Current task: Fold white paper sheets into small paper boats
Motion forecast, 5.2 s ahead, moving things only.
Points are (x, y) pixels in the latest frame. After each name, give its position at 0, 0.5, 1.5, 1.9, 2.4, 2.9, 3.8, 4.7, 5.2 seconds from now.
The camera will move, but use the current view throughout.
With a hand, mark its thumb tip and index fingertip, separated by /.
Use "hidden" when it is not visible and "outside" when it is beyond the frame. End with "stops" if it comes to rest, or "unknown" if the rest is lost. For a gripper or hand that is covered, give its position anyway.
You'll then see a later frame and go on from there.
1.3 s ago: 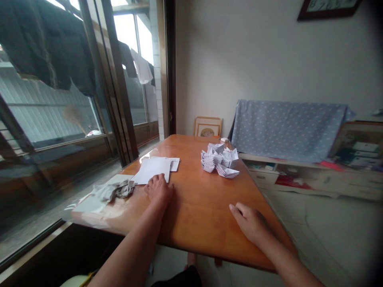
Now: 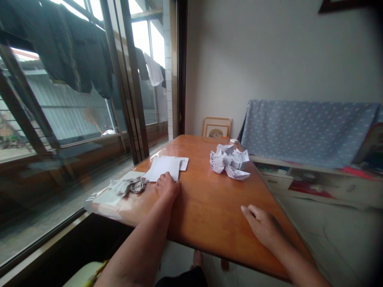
white paper sheet: (164, 167) (163, 168) (166, 168) (166, 169) (167, 170) (173, 173) (202, 212) (213, 214) (223, 208)

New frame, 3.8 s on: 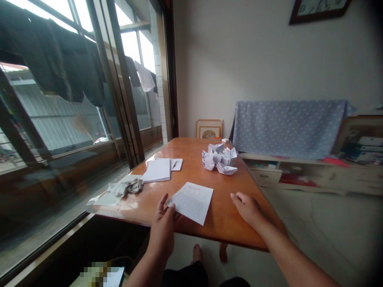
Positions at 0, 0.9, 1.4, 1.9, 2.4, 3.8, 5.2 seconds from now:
white paper sheet: (193, 202) (203, 203) (210, 197) stops
left hand: (175, 204)/(167, 194) (181, 221)/(192, 212) (197, 212)/(201, 212) (200, 201)/(199, 192) (196, 197)/(192, 185) (214, 212)/(216, 197) (217, 214)/(216, 197)
right hand: (232, 195)/(238, 205) (232, 195)/(239, 205) (234, 194)/(237, 203) (234, 192)/(229, 190) (230, 200)/(231, 205) stops

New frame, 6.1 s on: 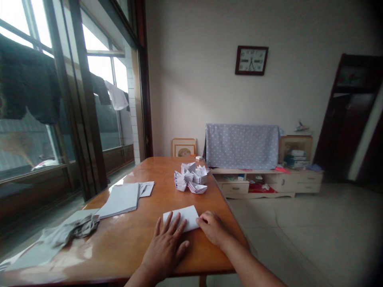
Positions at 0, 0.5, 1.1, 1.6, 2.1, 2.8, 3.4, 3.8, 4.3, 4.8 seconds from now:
left hand: (185, 244)/(187, 222) (181, 242)/(189, 227) (184, 244)/(185, 225) (184, 243)/(184, 224) (185, 233)/(186, 224) (186, 225)/(190, 217) (185, 229)/(193, 219) (185, 229)/(193, 221) (189, 234)/(193, 222) (190, 234)/(192, 221)
right hand: (198, 219)/(200, 227) (198, 220)/(201, 228) (199, 217)/(203, 227) (200, 215)/(204, 226) (201, 215)/(202, 225) (200, 200)/(200, 207) (197, 201)/(199, 206) (195, 208)/(196, 209) (195, 212)/(197, 211) (194, 212)/(198, 213)

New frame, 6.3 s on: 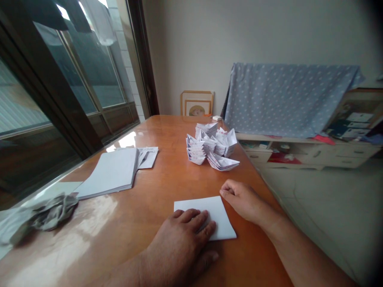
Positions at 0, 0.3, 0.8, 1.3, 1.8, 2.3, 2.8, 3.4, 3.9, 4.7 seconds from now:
white paper sheet: (205, 217) (206, 219) (203, 219) (205, 220) (202, 223) (202, 222) (202, 225) (206, 225) stops
left hand: (218, 258)/(220, 229) (221, 265)/(220, 230) (221, 267)/(219, 231) (199, 235)/(208, 224) (195, 232)/(204, 224) (196, 239)/(208, 221) (196, 244)/(207, 220) (198, 245)/(205, 222) (194, 244)/(205, 221) (192, 238)/(205, 220)
right hand: (222, 192)/(224, 196) (217, 193)/(217, 197) (212, 214)/(210, 218) (215, 222)/(208, 219) (216, 232)/(211, 227) (218, 235)/(213, 234) (216, 237)/(209, 238) (202, 286)/(201, 250) (220, 281)/(217, 246) (230, 270)/(227, 252)

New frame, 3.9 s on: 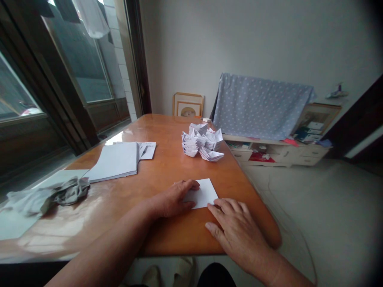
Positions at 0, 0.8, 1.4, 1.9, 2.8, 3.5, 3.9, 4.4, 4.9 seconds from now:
white paper sheet: (200, 194) (201, 194) (196, 195) (197, 196) (198, 195) (205, 192) (206, 196) (208, 216) (209, 225)
left hand: (191, 206)/(199, 191) (189, 203)/(198, 191) (182, 201)/(197, 193) (182, 202)/(197, 193) (188, 203)/(197, 192) (189, 196)/(197, 192) (193, 198)/(197, 198) (195, 208)/(200, 208) (195, 214)/(202, 213)
right hand: (209, 223)/(207, 206) (215, 217)/(214, 210) (196, 222)/(193, 219) (182, 224)/(177, 221) (218, 207)/(212, 199) (208, 216)/(207, 214) (218, 218)/(213, 200) (218, 256)/(210, 222) (218, 256)/(211, 234)

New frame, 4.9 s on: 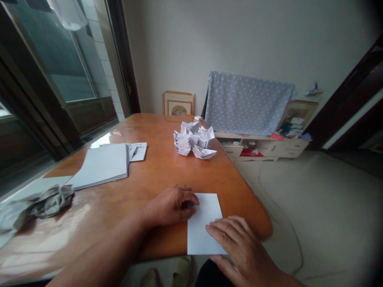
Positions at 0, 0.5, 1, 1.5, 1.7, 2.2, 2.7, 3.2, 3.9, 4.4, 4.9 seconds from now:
white paper sheet: (205, 222) (205, 207) (206, 209) (206, 206) (205, 205) (203, 205) (202, 205) (203, 204) (203, 204) (204, 204) (206, 205)
left hand: (191, 213)/(197, 211) (186, 202)/(194, 199) (191, 216)/(196, 199) (186, 214)/(197, 192) (185, 214)/(196, 183) (181, 198)/(190, 183) (182, 197)/(192, 198) (189, 208)/(190, 214) (187, 207)/(189, 212) (195, 206)/(190, 211) (192, 209)/(197, 205)
right hand: (216, 252)/(207, 232) (216, 216)/(218, 224) (220, 223)/(215, 225) (214, 203)/(216, 207) (213, 202)/(218, 207) (211, 201)/(219, 206) (211, 200)/(218, 206) (212, 200)/(217, 206) (212, 202)/(216, 205) (212, 200)/(209, 197) (219, 199)/(215, 198)

